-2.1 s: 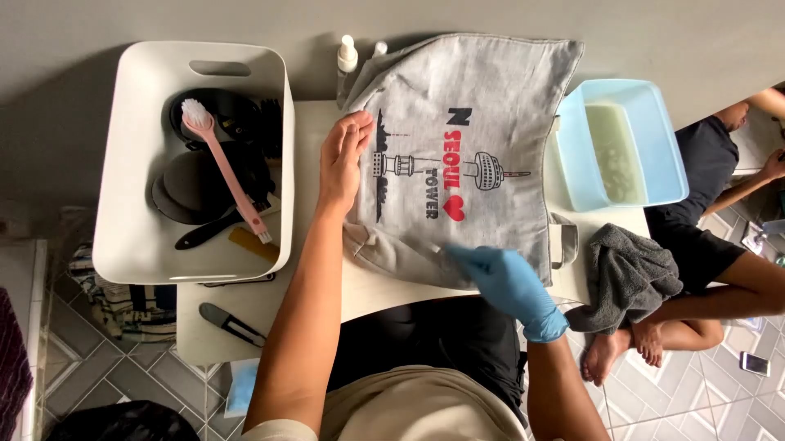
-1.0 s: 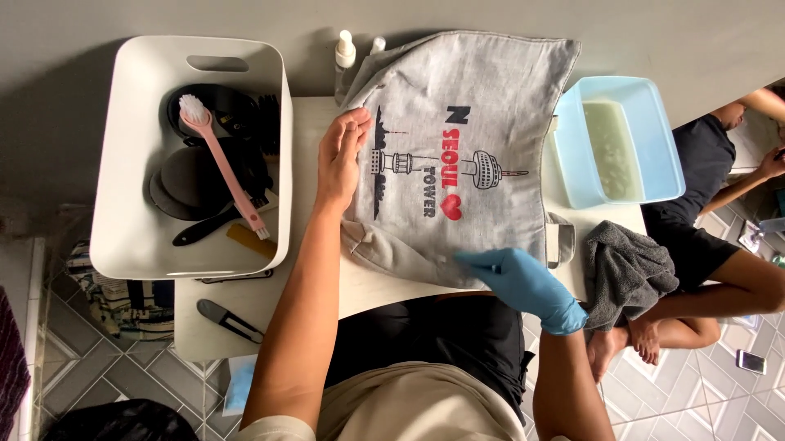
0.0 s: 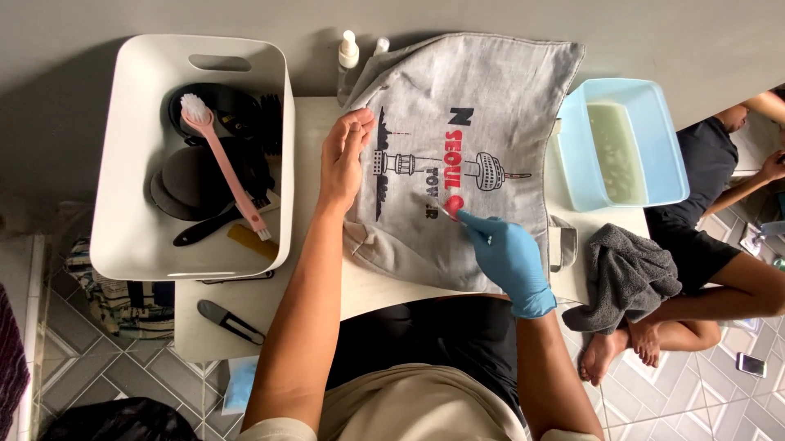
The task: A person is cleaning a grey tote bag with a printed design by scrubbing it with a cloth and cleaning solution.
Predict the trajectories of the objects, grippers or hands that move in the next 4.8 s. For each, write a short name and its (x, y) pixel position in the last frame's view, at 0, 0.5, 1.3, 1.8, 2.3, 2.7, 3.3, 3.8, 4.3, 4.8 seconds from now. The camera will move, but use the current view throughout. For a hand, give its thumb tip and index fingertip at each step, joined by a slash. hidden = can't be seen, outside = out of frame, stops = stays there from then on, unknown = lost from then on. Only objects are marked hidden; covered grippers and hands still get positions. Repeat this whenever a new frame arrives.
small scrubbing brush: (451, 217) (442, 211) (525, 178) (610, 154) (442, 231) (432, 230) (437, 245) (418, 239) (563, 151) (637, 156)
grey printed tote bag: (457, 165) (460, 165) (464, 167) (464, 170) (459, 174) (458, 176) (456, 177) (458, 176) (458, 178) (459, 183)
left hand: (355, 122)/(368, 111) (375, 126)/(383, 115) (392, 250)/(393, 238) (397, 252)/(390, 245) (385, 278)/(388, 268) (384, 292)/(382, 291) (381, 286)/(377, 293) (380, 283)/(377, 291) (383, 283)/(378, 289) (396, 299)/(382, 285)
right hand: (472, 230)/(459, 213) (463, 229)/(452, 214) (539, 208)/(531, 184) (622, 161)/(606, 152) (460, 251)/(443, 232) (455, 250)/(441, 230) (453, 257)/(439, 243) (435, 246)/(420, 234) (581, 183)/(571, 157) (652, 164)/(639, 154)

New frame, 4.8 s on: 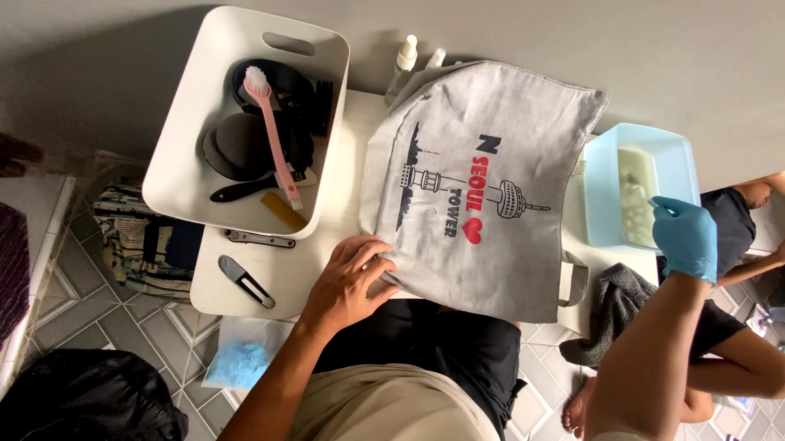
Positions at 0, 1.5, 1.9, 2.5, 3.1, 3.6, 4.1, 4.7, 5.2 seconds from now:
small scrubbing brush: (650, 202) (440, 183) (433, 198) (434, 192) (435, 179) (441, 179) (429, 203) (429, 219) (425, 223)
right hand: (663, 212)/(653, 201) (444, 191)/(439, 181) (436, 206)/(432, 202) (437, 202)/(435, 196) (443, 185)/(439, 176) (453, 188)/(448, 178) (440, 203)/(434, 194) (436, 227)/(426, 221) (432, 234)/(422, 223)

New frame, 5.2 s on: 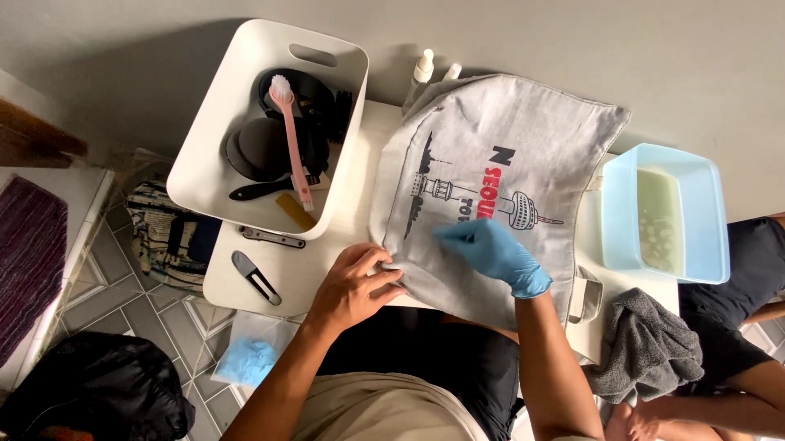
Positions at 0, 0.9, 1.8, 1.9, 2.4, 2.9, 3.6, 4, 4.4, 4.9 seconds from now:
small scrubbing brush: (434, 233) (578, 202) (536, 247) (474, 278) (460, 270) (473, 255) (467, 301) (485, 268) (463, 290) (485, 232)
left hand: (399, 289)/(397, 276) (402, 291)/(405, 277) (398, 287)/(403, 286) (398, 287)/(402, 287) (399, 286)/(398, 288) (399, 287)/(399, 288) (398, 286)/(398, 286) (398, 285)/(398, 286) (398, 286)/(398, 286) (404, 263)/(407, 265)
right hand: (441, 244)/(432, 233) (586, 227)/(584, 209) (548, 260)/(541, 252) (488, 280)/(477, 268) (469, 282)/(456, 267) (486, 274)/(475, 257) (482, 311)/(470, 295) (499, 295)/(491, 279) (478, 303)/(466, 286) (494, 234)/(487, 227)

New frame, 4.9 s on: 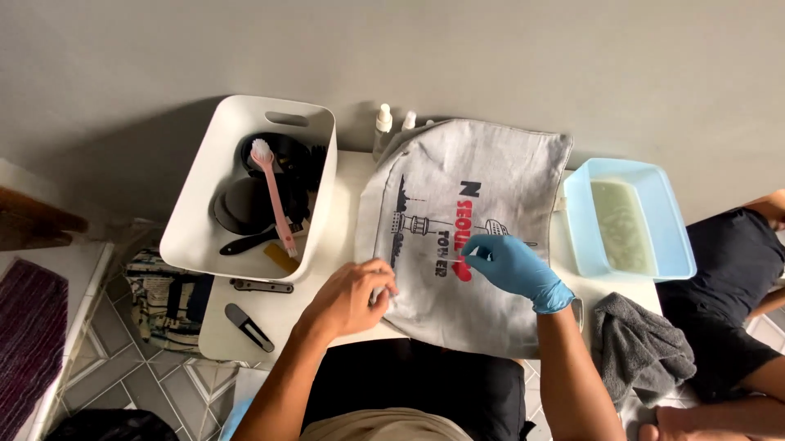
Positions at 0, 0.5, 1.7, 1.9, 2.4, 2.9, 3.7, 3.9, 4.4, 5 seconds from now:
small scrubbing brush: (459, 257) (449, 269) (453, 258) (449, 261) (611, 183) (602, 205) (424, 292) (414, 284) (419, 268) (390, 302)
left hand: (385, 296)/(389, 298) (406, 213)/(413, 206) stops
right hand: (467, 258)/(461, 253) (451, 278)/(443, 271) (462, 263)/(457, 256) (453, 266)/(448, 258) (631, 203)/(622, 198) (626, 227)/(614, 218) (443, 300)/(429, 291) (428, 291)/(416, 281) (432, 279)/(424, 269) (406, 314)/(392, 304)

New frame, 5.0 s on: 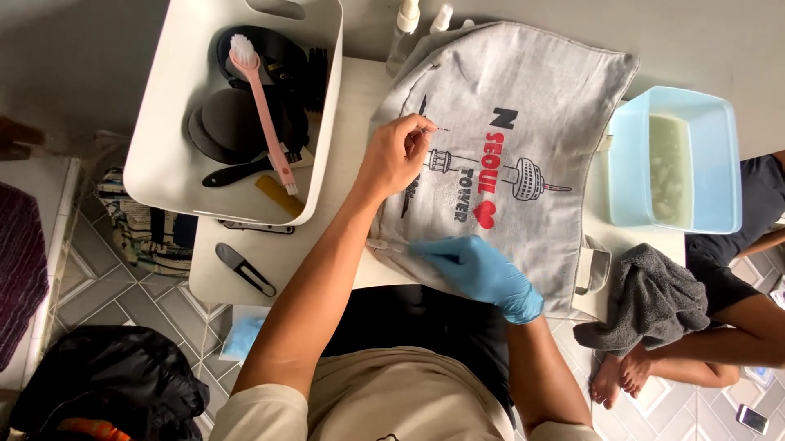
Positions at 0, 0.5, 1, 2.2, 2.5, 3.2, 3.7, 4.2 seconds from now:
small scrubbing brush: (407, 247) (432, 253) (686, 169) (461, 294) (452, 283) (432, 264) (435, 261) (442, 259)
right hand: (426, 261)/(410, 250) (455, 265)/(440, 253) (706, 197)/(691, 171) (483, 316)/(469, 297) (470, 309)/(460, 286) (454, 284)/(439, 267) (455, 270)/(441, 259) (460, 264)/(449, 256)

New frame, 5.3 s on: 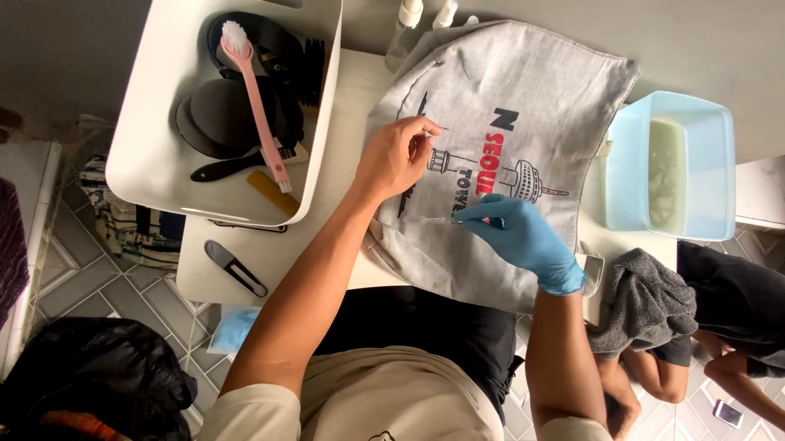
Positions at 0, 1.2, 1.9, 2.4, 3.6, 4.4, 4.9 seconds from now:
small scrubbing brush: (442, 220) (446, 199) (428, 221) (444, 176) (453, 146) (444, 167) (434, 182)
left hand: (427, 141)/(437, 138) (408, 104)/(425, 117) (391, 92)/(416, 107) (390, 96)/(414, 107) (393, 93)/(416, 108) (388, 91)/(412, 97) (387, 91)/(411, 97)
right hand: (465, 227)/(456, 218) (454, 211)/(445, 198) (439, 226)/(428, 215) (453, 191)/(445, 178) (464, 156)/(457, 146) (460, 171)/(450, 159) (453, 189)/(442, 179)

